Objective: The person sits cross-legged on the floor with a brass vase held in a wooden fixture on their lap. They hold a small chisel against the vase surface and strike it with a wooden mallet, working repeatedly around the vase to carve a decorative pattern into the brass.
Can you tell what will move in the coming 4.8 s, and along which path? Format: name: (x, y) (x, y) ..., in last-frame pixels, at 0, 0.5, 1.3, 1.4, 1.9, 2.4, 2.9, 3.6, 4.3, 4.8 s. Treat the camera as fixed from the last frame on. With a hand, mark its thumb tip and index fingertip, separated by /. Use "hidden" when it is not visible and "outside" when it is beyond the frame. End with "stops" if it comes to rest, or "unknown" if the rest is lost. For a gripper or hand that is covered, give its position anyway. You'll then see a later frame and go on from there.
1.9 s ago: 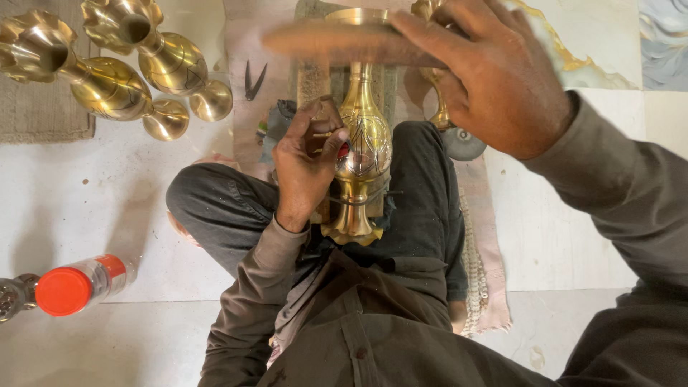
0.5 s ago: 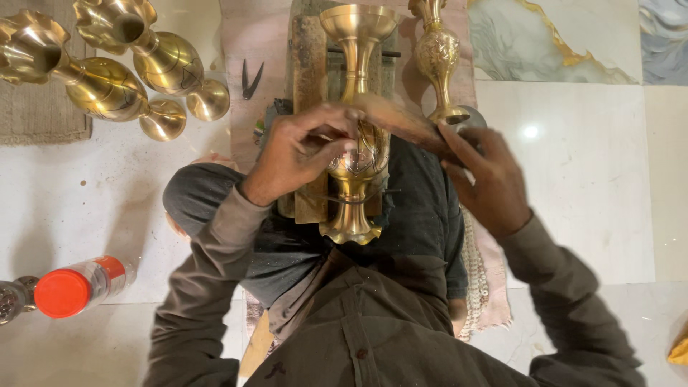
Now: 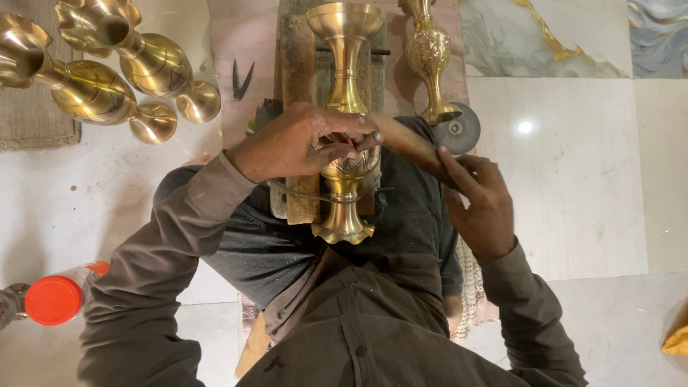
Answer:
wooden mallet stick: (421, 154) (467, 148) (451, 169) (449, 170) (422, 169) (420, 178) (464, 181) (491, 135) (448, 123) (448, 138)
small metal chisel: (364, 143) (366, 147) (361, 162) (362, 162) (370, 128) (388, 149) (388, 151) (385, 136) (373, 128) (379, 140)
left hand: (352, 154)/(375, 126) (349, 158)/(374, 128) (344, 167)/(368, 147) (345, 167)/(368, 147) (365, 138)/(390, 111) (367, 154)/(402, 137) (365, 158)/(402, 140) (362, 144)/(394, 119) (357, 142)/(376, 114) (363, 146)/(390, 127)
right hand: (447, 187)/(443, 151) (463, 180)/(483, 138) (464, 178)/(477, 154) (469, 182)/(475, 158) (434, 204)/(442, 165) (441, 212)/(442, 178) (457, 206)/(468, 181) (479, 170)/(498, 131) (483, 155)/(471, 118) (478, 166)/(470, 132)

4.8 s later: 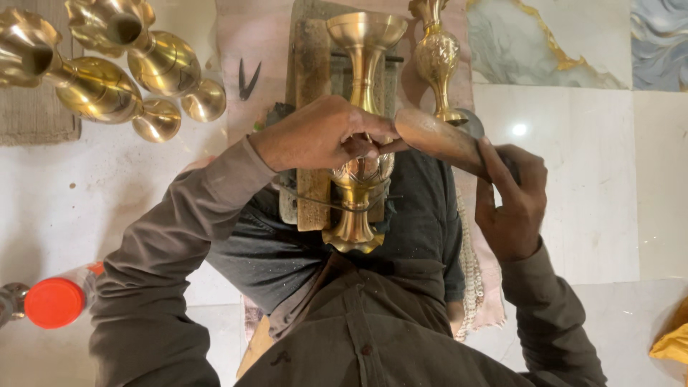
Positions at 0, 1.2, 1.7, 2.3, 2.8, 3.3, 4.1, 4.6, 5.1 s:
wooden mallet stick: (457, 147) (457, 123) (439, 72) (430, 69) (435, 73) (383, 55) (407, 64) (383, 90) (405, 79)
small metal chisel: (389, 147) (379, 143) (358, 134) (341, 139) (351, 134) (343, 133) (339, 153) (336, 150) (347, 145)
left hand: (373, 153)/(401, 135) (369, 150)/(397, 122) (357, 145)/(363, 108) (350, 145)/(335, 111) (357, 145)/(351, 108) (353, 142)/(337, 111) (350, 151)/(325, 122) (348, 148)/(324, 123) (356, 150)/(342, 119)
right hand: (485, 175)/(480, 143) (485, 148)/(479, 110) (473, 110)/(469, 51) (458, 75)/(404, 60) (470, 79)/(419, 60) (440, 72)/(391, 32) (454, 64)/(395, 46) (419, 88)/(368, 71) (456, 85)/(404, 55)

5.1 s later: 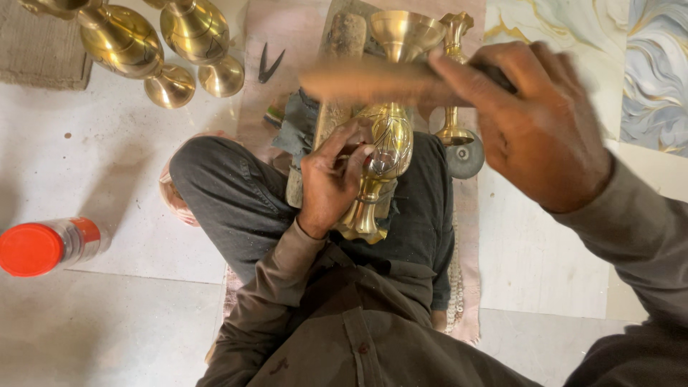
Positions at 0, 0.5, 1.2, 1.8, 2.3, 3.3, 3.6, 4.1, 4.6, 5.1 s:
wooden mallet stick: (435, 82) (457, 96) (462, 108) (412, 108) (433, 123) (460, 127) (416, 141) (435, 154) (450, 147) (466, 143)
small metal chisel: (362, 140) (350, 152) (352, 156) (353, 154) hidden hidden hidden hidden hidden hidden
left hand: (370, 145)/(363, 113) (368, 145)/(347, 116) (366, 148)/(344, 125) (370, 147)/(364, 132) (365, 153)/(355, 141) (368, 155)/(358, 142) (367, 159)/(359, 145) (372, 175)/(367, 161) (363, 167)/(356, 150) (365, 161)/(351, 151)
right hand: (481, 96)/(440, 58) (468, 103)/(425, 88) (456, 114)/(416, 98) (453, 111)/(410, 87) (441, 128)/(398, 110) (451, 139)/(415, 120) (455, 137)/(406, 127) (442, 166)/(406, 145) (449, 158)/(413, 140) (444, 146)/(404, 131)

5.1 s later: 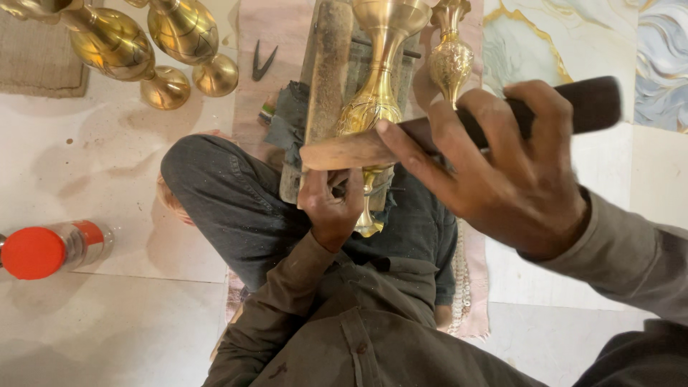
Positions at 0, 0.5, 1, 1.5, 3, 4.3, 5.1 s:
wooden mallet stick: (457, 128) (481, 99) (471, 77) (459, 63) (422, 79) (459, 69) (482, 68)
small metal chisel: hidden (345, 147) (346, 150) hidden hidden (349, 145) (360, 122)
left hand: (360, 153)/(345, 144) (350, 146)/(341, 134) (356, 146)/(343, 133) (358, 147)/(334, 129) (358, 145)/(337, 127) (364, 145)/(338, 118) (369, 136)/(358, 99)
right hand: (435, 133)/(391, 118) (493, 105)/(458, 84) (465, 84)/(437, 65) (452, 86)/(409, 60) (425, 98)/(376, 64) (456, 81)/(416, 43) (502, 74)/(475, 48)

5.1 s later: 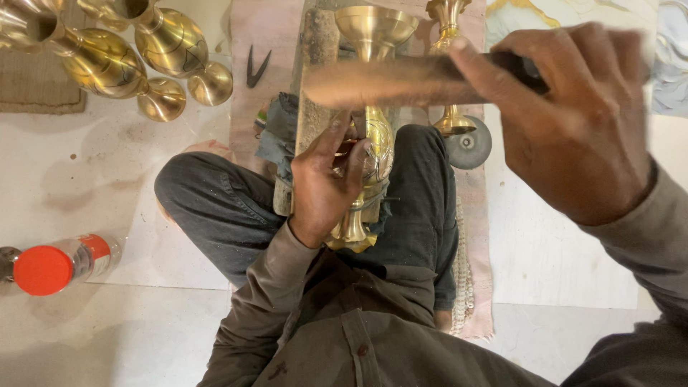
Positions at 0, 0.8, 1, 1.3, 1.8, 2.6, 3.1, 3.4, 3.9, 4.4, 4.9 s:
wooden mallet stick: (473, 78) (488, 88) (471, 83) (469, 85) (480, 94) (468, 90) (524, 90) (485, 149) (493, 140) (496, 130) (511, 138)
small metal chisel: (353, 131) (351, 145) (358, 132) (359, 133) (375, 125) (371, 133) (392, 133) (403, 144) (403, 138) (393, 133) (400, 134)
left hand: (362, 145)/(349, 109) (363, 147)/(347, 115) (366, 147)/(353, 110) (363, 148)/(357, 111) (371, 143)/(374, 99) (372, 148)/(373, 111) (380, 150)/(397, 111) (385, 154)/(409, 132) (390, 150)/(415, 116) (380, 149)/(394, 111) (386, 147)/(410, 113)
right hand: (494, 84)/(464, 58) (499, 96)/(464, 81) (508, 86)/(473, 57) (519, 106)/(495, 68) (519, 107)/(497, 77) (506, 111)/(496, 78) (513, 150)/(546, 99) (509, 179)/(507, 147) (499, 177)/(517, 140) (494, 166)/(517, 115) (485, 185)/(510, 151)

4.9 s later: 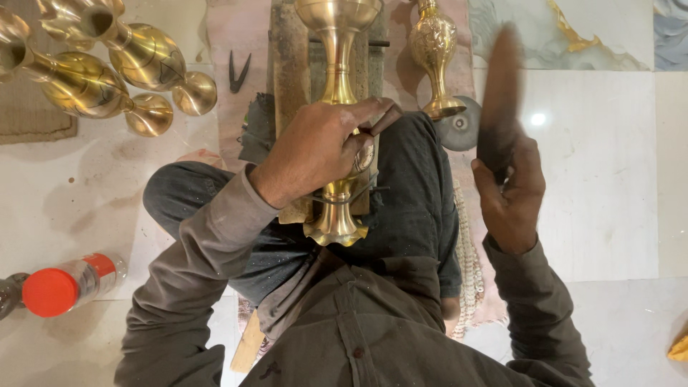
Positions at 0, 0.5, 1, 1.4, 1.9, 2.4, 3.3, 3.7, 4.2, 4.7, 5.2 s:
wooden mallet stick: (500, 113) (482, 151) (454, 155) (472, 143) (503, 144) (497, 154) (488, 196) (471, 210) (450, 166) (454, 180) (464, 210)
small metal chisel: (383, 121) (390, 126) (392, 140) (384, 134) (386, 144) (391, 149) (393, 168) (393, 173) (382, 153) (388, 162) (390, 179)
left hand: (371, 136)/(390, 98) (370, 140)/(399, 106) (376, 151)/(408, 123) (369, 148)/(393, 110) (369, 159)/(397, 125) (377, 159)/(410, 134) (359, 161)/(410, 157) (361, 157)/(421, 162) (365, 161)/(396, 134) (358, 163)/(403, 146) (367, 169)/(410, 171)
right hand: (479, 165)/(501, 126) (470, 174)/(485, 146) (466, 188)/(476, 155) (474, 171)/(482, 137) (473, 178)/(501, 151) (462, 190)/(493, 158) (453, 210)/(483, 200) (448, 215)/(481, 204) (461, 198)/(469, 165) (457, 205)/(470, 183) (443, 215)/(472, 202)

